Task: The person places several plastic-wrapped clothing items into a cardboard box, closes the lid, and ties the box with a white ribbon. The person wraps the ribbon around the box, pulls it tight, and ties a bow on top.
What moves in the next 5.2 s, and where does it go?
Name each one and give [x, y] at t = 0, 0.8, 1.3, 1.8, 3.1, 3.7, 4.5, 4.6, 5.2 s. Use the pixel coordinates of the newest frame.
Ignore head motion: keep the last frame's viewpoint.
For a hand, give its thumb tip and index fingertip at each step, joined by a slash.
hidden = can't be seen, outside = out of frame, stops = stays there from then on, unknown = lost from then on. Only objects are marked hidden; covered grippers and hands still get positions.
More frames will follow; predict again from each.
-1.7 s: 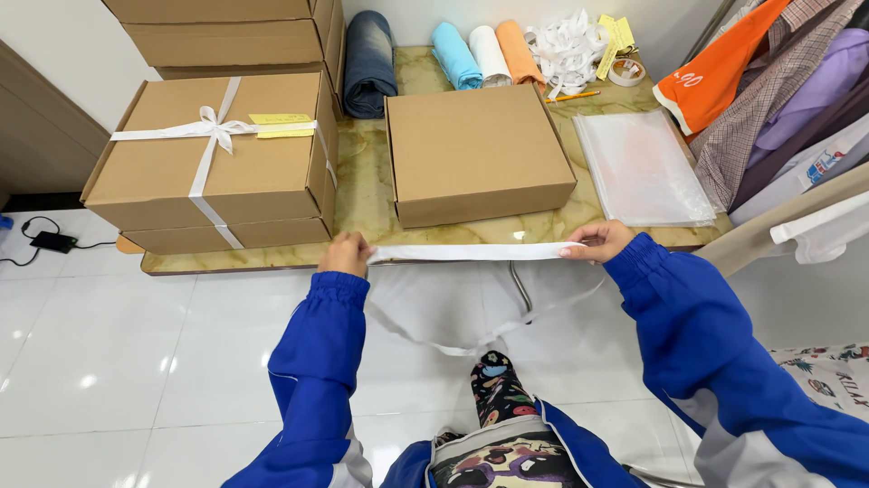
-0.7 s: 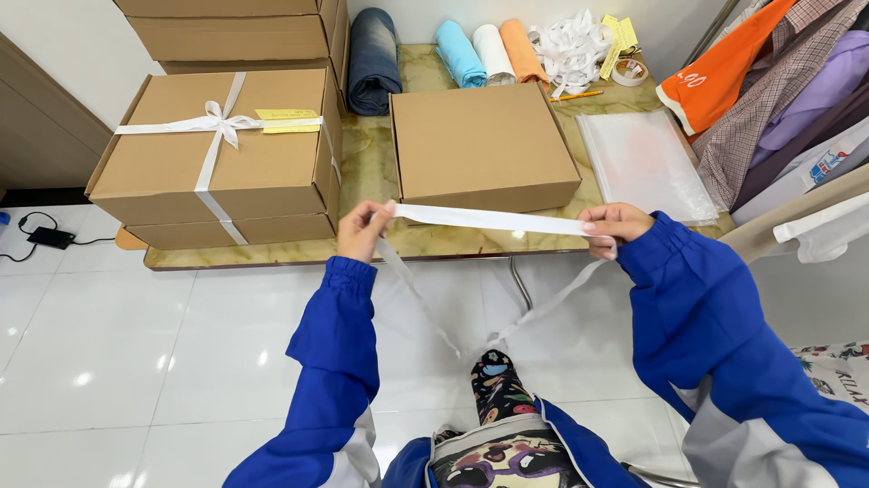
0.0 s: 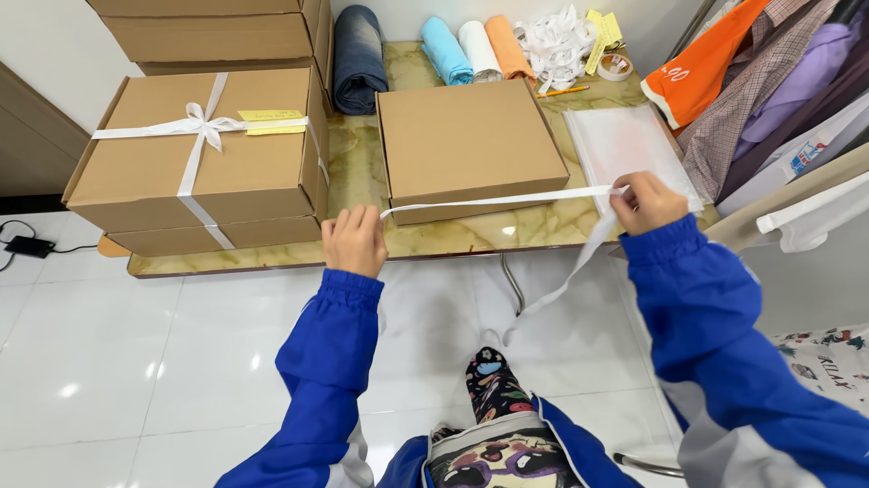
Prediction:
long white ribbon: [500, 199] [480, 228] [482, 223] [476, 161] [461, 151] [457, 170] stops
left hand: [380, 220]/[376, 226] [385, 227]/[382, 228] [377, 220]/[372, 236] [389, 165]/[383, 175] [373, 155]/[372, 168] [365, 167]/[367, 175] [372, 186]/[372, 192] [372, 185]/[372, 192] [365, 189]/[366, 196]
right hand: [613, 187]/[614, 185] [585, 228]/[578, 220] [588, 206]/[603, 223] [562, 148]/[574, 156] [537, 127]/[539, 139] [535, 160]/[532, 168] [547, 170]/[547, 173] [548, 171]/[550, 173] [549, 155]/[546, 160]

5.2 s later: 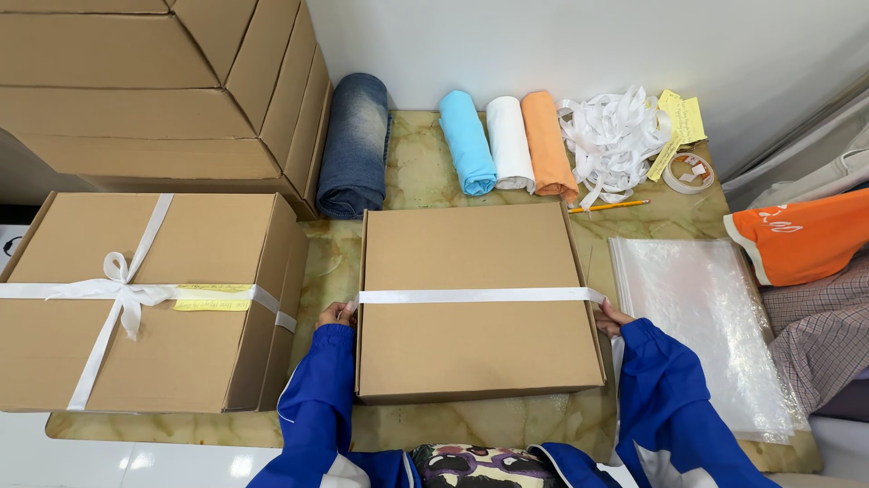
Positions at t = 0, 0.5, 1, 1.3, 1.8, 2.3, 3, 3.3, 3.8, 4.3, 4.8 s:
plain brown cardboard box: [477, 301] [477, 301] [477, 301] [477, 301] [477, 301] [474, 304] [478, 314] [487, 292] [485, 211] [478, 193] [474, 186]
long white ribbon: [474, 294] [473, 298] [473, 303] [474, 299] [470, 291] [472, 294] [472, 275] [472, 243] [583, 278] [556, 261] [519, 244]
left hand: [353, 301]/[354, 308] [355, 301]/[356, 307] [354, 301]/[356, 306] [356, 301]/[357, 306] [355, 297]/[355, 303] [359, 298]/[358, 306] [355, 322]/[351, 317] [350, 305]/[346, 308] [350, 259]/[359, 264] [395, 242]/[397, 240] [420, 240]/[424, 235]
right hand: [590, 301]/[585, 303] [608, 300]/[598, 294] [611, 304]/[608, 304] [603, 297]/[607, 299] [582, 291]/[589, 290] [585, 346]/[589, 323] [623, 369]/[628, 314] [645, 366]/[650, 347] [601, 248]/[593, 253] [575, 232]/[567, 233] [516, 235]/[513, 233]

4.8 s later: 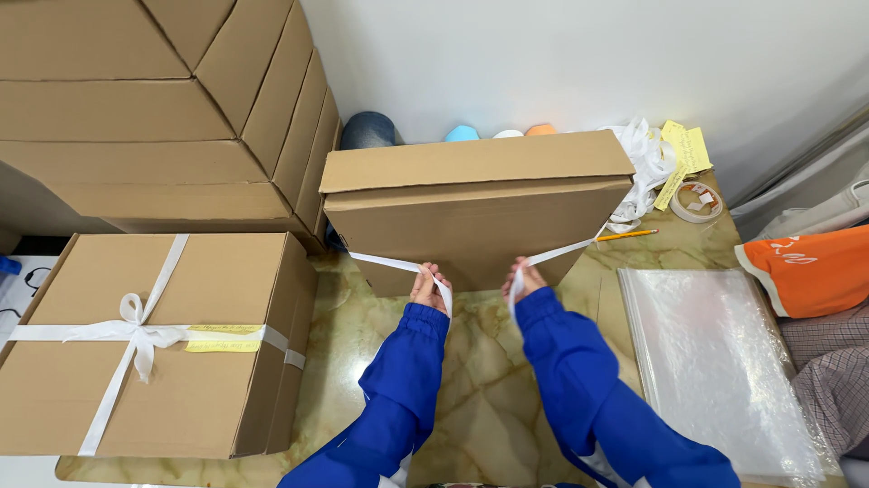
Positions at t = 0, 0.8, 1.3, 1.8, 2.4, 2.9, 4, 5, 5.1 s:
long white ribbon: [523, 268] [479, 270] [478, 269] [479, 275] [480, 269] [478, 262] [477, 266] [481, 253] [480, 253]
left hand: [424, 265]/[429, 260] [459, 260]/[465, 260] [471, 258]/[476, 259] [471, 269]/[476, 277] [476, 264]/[482, 270] [483, 253]/[480, 260] [478, 251]/[472, 260] [484, 238]/[465, 241] [482, 238]/[464, 243]
right hand: [520, 259]/[517, 257] [477, 262]/[479, 262] [479, 266]/[482, 265] [481, 267]/[483, 268] [480, 260]/[480, 259] [475, 282]/[477, 286] [491, 274]/[494, 268] [681, 436]/[704, 391] [649, 416]/[669, 373]

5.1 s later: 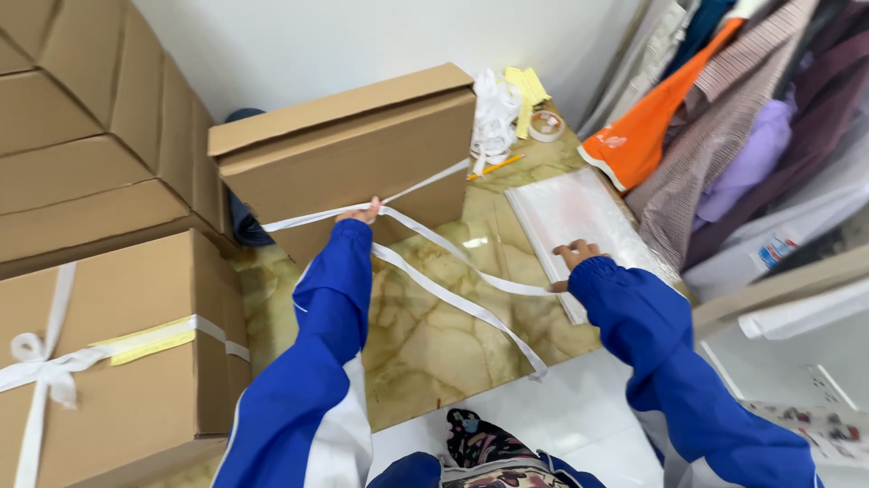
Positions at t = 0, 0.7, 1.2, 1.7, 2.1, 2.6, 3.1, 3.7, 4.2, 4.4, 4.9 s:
left hand: [380, 192]/[368, 207] [383, 207]/[380, 218] [372, 206]/[376, 222] [370, 199]/[373, 215] [380, 192]/[386, 204] [384, 197]/[383, 209] [387, 200]/[386, 211] [389, 211]/[388, 219] [387, 206]/[388, 213] [374, 205]/[377, 215] [385, 231]/[386, 242]
right hand: [548, 288]/[552, 252] [385, 209]/[390, 211] [386, 207]/[389, 206] [386, 210]/[390, 208] [398, 200]/[403, 202] [408, 196]/[410, 198] [392, 208]/[397, 212] [391, 198]/[398, 205] [390, 206]/[393, 212] [392, 205]/[397, 208] [396, 204]/[402, 206]

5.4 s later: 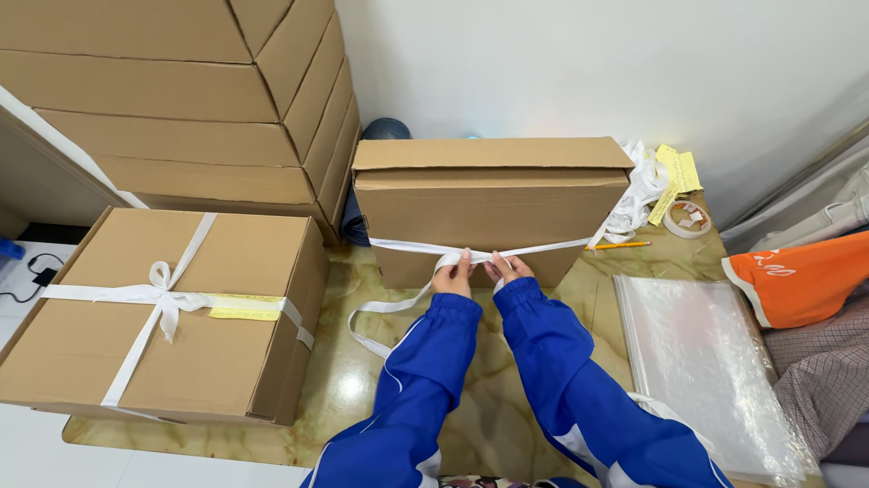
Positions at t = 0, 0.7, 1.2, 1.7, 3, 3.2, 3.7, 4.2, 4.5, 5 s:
left hand: [470, 248]/[469, 254] [508, 231]/[502, 231] [519, 159]/[507, 163] [522, 154]/[510, 157] [514, 152]/[499, 155] [512, 154]/[493, 158] [508, 154]/[495, 148] [497, 152]/[482, 147] [501, 154]/[501, 155] [525, 220]/[495, 161]
right hand: [491, 251]/[494, 258] [477, 274]/[477, 266] [477, 284]/[488, 287] [478, 286]/[471, 283] [478, 282]/[473, 277] [480, 281]/[474, 277] [481, 284]/[475, 280] [484, 285]/[477, 282] [487, 287]/[479, 284] [487, 295]/[479, 288]

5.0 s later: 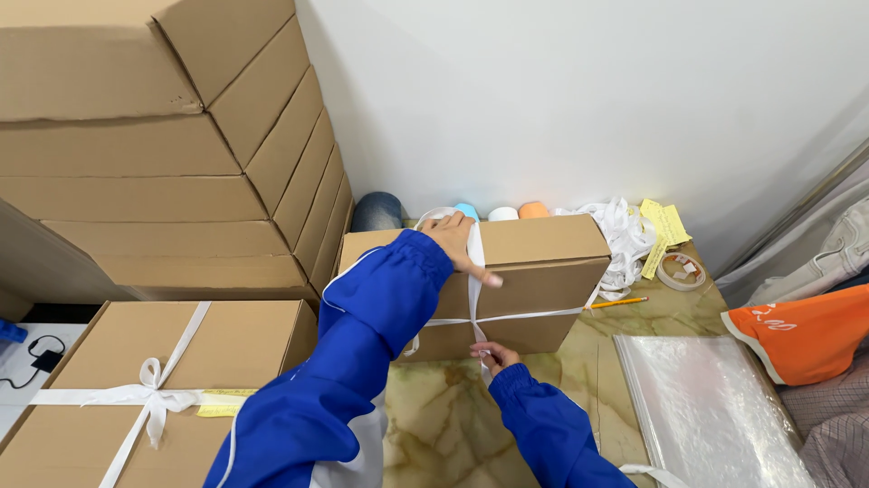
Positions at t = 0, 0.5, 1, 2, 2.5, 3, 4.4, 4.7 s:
plain brown cardboard box: [471, 282] [464, 286] [460, 275] [492, 415] [462, 382] [481, 387] stops
long white ribbon: [472, 320] [467, 326] [454, 326] [498, 358] [468, 350] [461, 377] [478, 385] [473, 387]
left hand: [500, 283]/[471, 224] [483, 303]/[465, 235] [394, 326]/[353, 265] [358, 448]/[375, 364] [430, 465]/[450, 414] [472, 482]/[473, 452] [420, 302]/[414, 282] [474, 421]/[474, 412]
right hand: [480, 351]/[472, 344] [495, 366]/[484, 362] [559, 336]/[541, 335] [526, 298]/[519, 312] [493, 302]/[495, 299] [492, 330]/[502, 329] [479, 393]/[474, 388] [474, 389]/[470, 387]

